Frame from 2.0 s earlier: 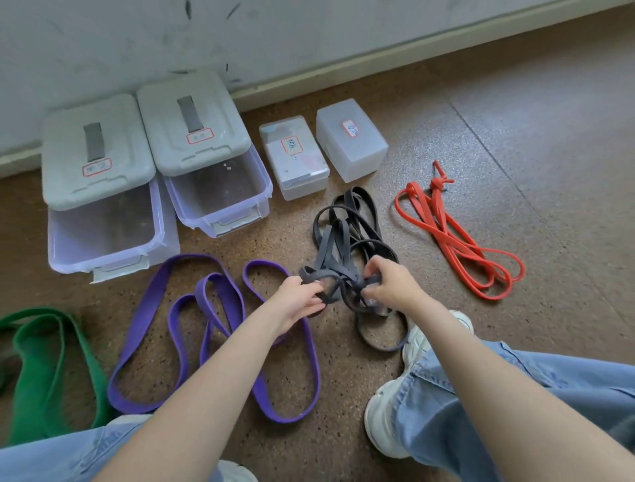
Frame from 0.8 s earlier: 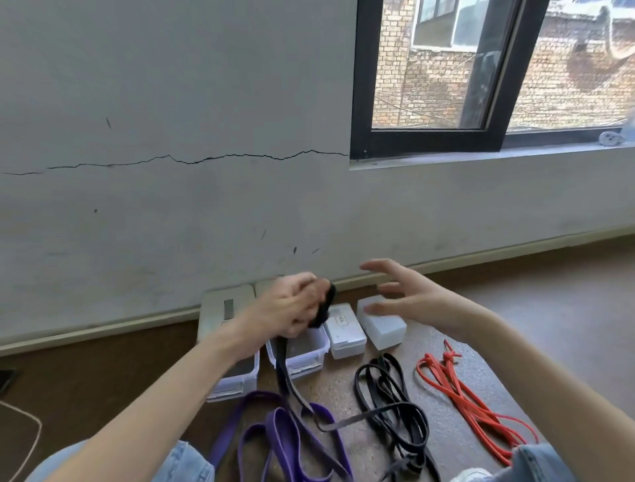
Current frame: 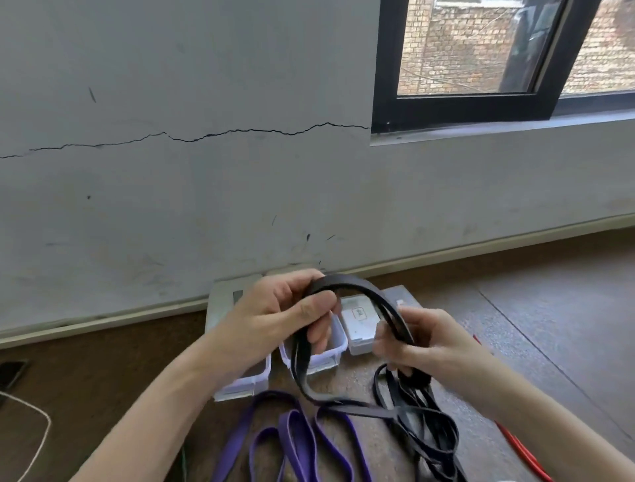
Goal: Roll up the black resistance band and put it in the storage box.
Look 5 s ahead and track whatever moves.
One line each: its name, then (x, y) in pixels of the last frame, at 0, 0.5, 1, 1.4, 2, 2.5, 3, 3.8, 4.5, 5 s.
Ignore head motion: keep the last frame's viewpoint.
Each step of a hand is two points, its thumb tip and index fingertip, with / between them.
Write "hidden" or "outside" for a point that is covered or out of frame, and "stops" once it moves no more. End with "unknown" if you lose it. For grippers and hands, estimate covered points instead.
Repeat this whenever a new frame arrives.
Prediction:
black resistance band with a knot: (347, 282) (392, 318) (383, 342) (400, 314) (387, 324) (386, 389) (385, 326) (399, 354) (399, 351) (400, 363)
left hand: (335, 292)/(335, 313) (358, 358)/(350, 364) (389, 354)/(391, 365) (377, 380)/(372, 395) (362, 340)/(371, 331) (381, 399)/(382, 404) (368, 367)/(367, 357) (388, 351)/(389, 347) (394, 359)/(389, 355) (391, 360)/(381, 368)
right hand: (368, 351)/(374, 355) (404, 328)/(402, 334) (389, 370)/(386, 363) (439, 314)/(429, 316) (425, 363)/(411, 372) (388, 406)/(396, 411) (420, 349)/(406, 357) (397, 397)/(400, 392) (393, 367)/(398, 385) (396, 394)/(399, 398)

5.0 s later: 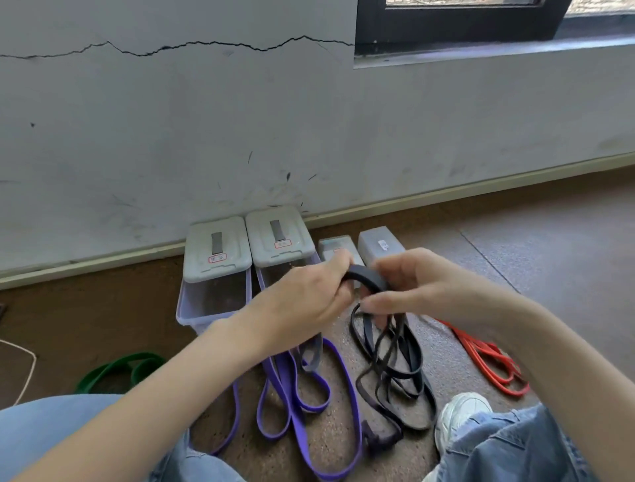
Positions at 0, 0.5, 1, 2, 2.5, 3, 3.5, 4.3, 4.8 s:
black resistance band with a knot: (365, 276) (361, 284) (366, 259) (362, 265) (367, 271) (362, 276) (350, 273) (347, 280) (356, 278)
left hand: (356, 274)/(346, 283) (352, 283)/(343, 291) (338, 287)/(328, 296) (280, 273)/(286, 273) (274, 288)/(264, 269) (345, 301)/(354, 296) (311, 289)/(311, 288) (331, 309)/(336, 303) (334, 296)/(342, 292)
right hand: (359, 305)/(363, 309) (355, 306)/(350, 309) (369, 276)/(361, 282) (401, 270)/(396, 277) (390, 275)/(386, 282) (372, 276)/(373, 284) (377, 286)/(372, 291) (369, 275)/(364, 265) (346, 307)/(349, 272)

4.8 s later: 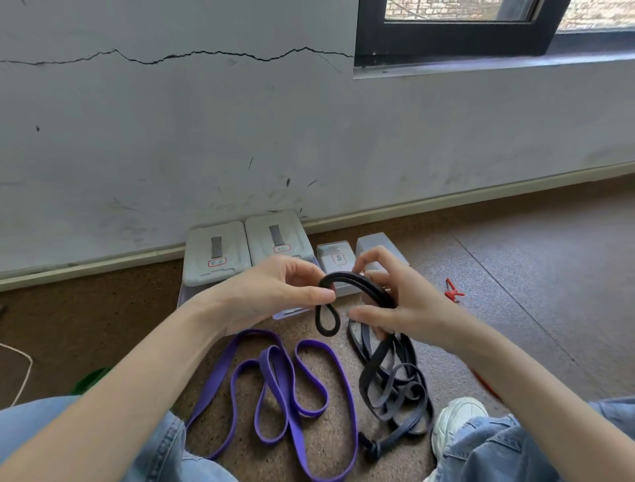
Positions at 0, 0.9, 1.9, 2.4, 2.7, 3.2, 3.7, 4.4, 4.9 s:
black resistance band with a knot: (355, 280) (349, 302) (325, 302) (333, 281) (337, 311) (336, 294) (345, 303) (343, 320) (338, 284)
left hand: (334, 297)/(341, 294) (335, 321)/(341, 316) (345, 319)/(346, 317) (333, 287)/(338, 284) (342, 314)/(350, 300) (336, 286)/(341, 280) (349, 312)/(353, 295) (348, 333)/(352, 321) (344, 297)/(342, 276)
right hand: (346, 308)/(348, 274) (347, 315)/(326, 287) (337, 318)/(329, 299) (339, 301)/(339, 273) (342, 318)/(337, 296) (345, 295)/(358, 286) (352, 300)/(334, 284) (345, 312)/(330, 301) (351, 296)/(359, 278)

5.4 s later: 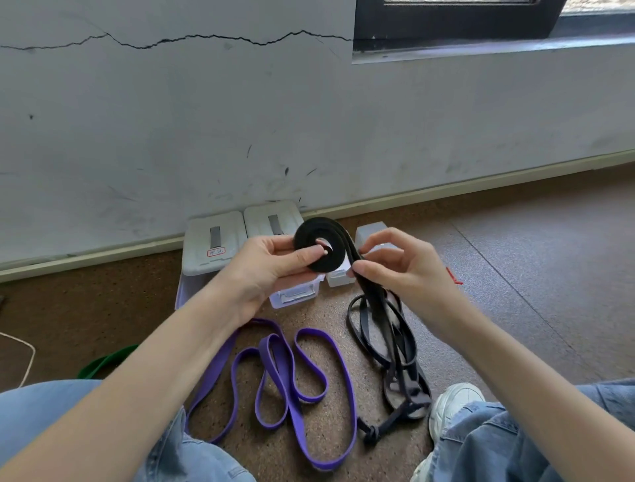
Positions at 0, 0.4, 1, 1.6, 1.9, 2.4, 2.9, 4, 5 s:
black resistance band with a knot: (322, 244) (330, 274) (338, 309) (330, 275) (337, 297) (326, 255) (324, 273) (313, 256) (309, 239)
left hand: (322, 254)/(328, 242) (339, 288)/(338, 270) (343, 317)/(350, 307) (340, 288)/(340, 270) (346, 291)/(350, 282) (324, 246)/(331, 246) (323, 248)/(332, 254) (305, 229)/(309, 241) (301, 216)/(313, 230)
right hand: (353, 265)/(359, 252) (353, 271)/(350, 256) (369, 253)/(356, 250) (346, 274)/(349, 256) (344, 278)/(345, 262) (341, 272)/(349, 249) (356, 268)/(354, 252) (338, 276)/(348, 267) (349, 266)/(357, 253)

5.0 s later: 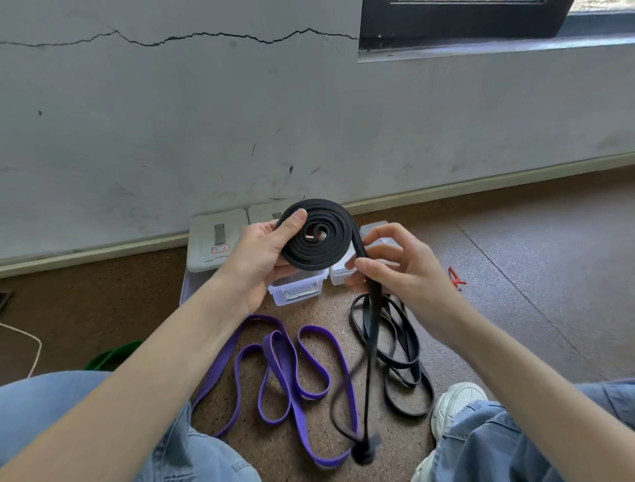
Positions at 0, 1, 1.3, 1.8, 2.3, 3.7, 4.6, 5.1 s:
black resistance band with a knot: (316, 235) (328, 289) (319, 272) (335, 269) (308, 251) (309, 266) (315, 286) (308, 282)
left hand: (308, 213)/(319, 226) (348, 255)/(348, 259) (329, 233)/(329, 243) (331, 249)/(329, 244) (315, 219)/(317, 232) (294, 224)/(296, 233) (324, 243)/(326, 254) (294, 243)/(296, 256)
right hand: (355, 262)/(363, 249) (353, 278)/(357, 263) (351, 272)/(354, 262) (364, 272)/(360, 251) (361, 267)/(362, 257) (339, 283)/(347, 267) (355, 279)/(353, 261) (332, 272)/(327, 255)

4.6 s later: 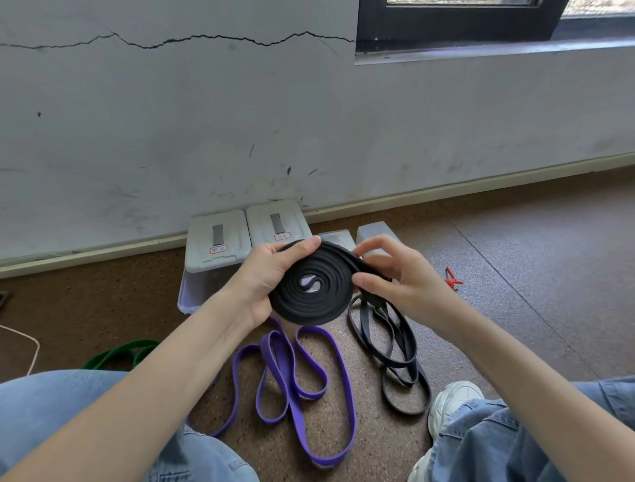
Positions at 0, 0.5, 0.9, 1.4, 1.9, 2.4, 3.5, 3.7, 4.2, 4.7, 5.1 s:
black resistance band with a knot: (312, 283) (305, 281) (284, 290) (241, 288) (224, 285) (215, 292) (225, 295) stops
black loop resistance band: (391, 350) (391, 350) (391, 350) (391, 350) (391, 350) (391, 350) (384, 329) (380, 316) (327, 308) (313, 302) (323, 292)
left hand: (320, 242)/(322, 253) (291, 242)/(293, 255) (273, 255)/(279, 261) (234, 262)/(239, 267) (208, 265)/(215, 270) (187, 304)/(180, 285) (309, 329)/(314, 320) (326, 334)/(326, 307) (345, 263)/(341, 228) (338, 286)/(327, 302) (336, 269)/(327, 283)
right hand: (350, 276)/(349, 259) (329, 270)/(323, 254) (300, 273)/(293, 253) (259, 256)/(249, 259) (230, 282)/(229, 264) (222, 293)/(227, 278) (377, 364)/(379, 350) (361, 333)/(359, 328) (315, 243)/(305, 239) (340, 217)/(332, 196) (332, 288)/(328, 212)

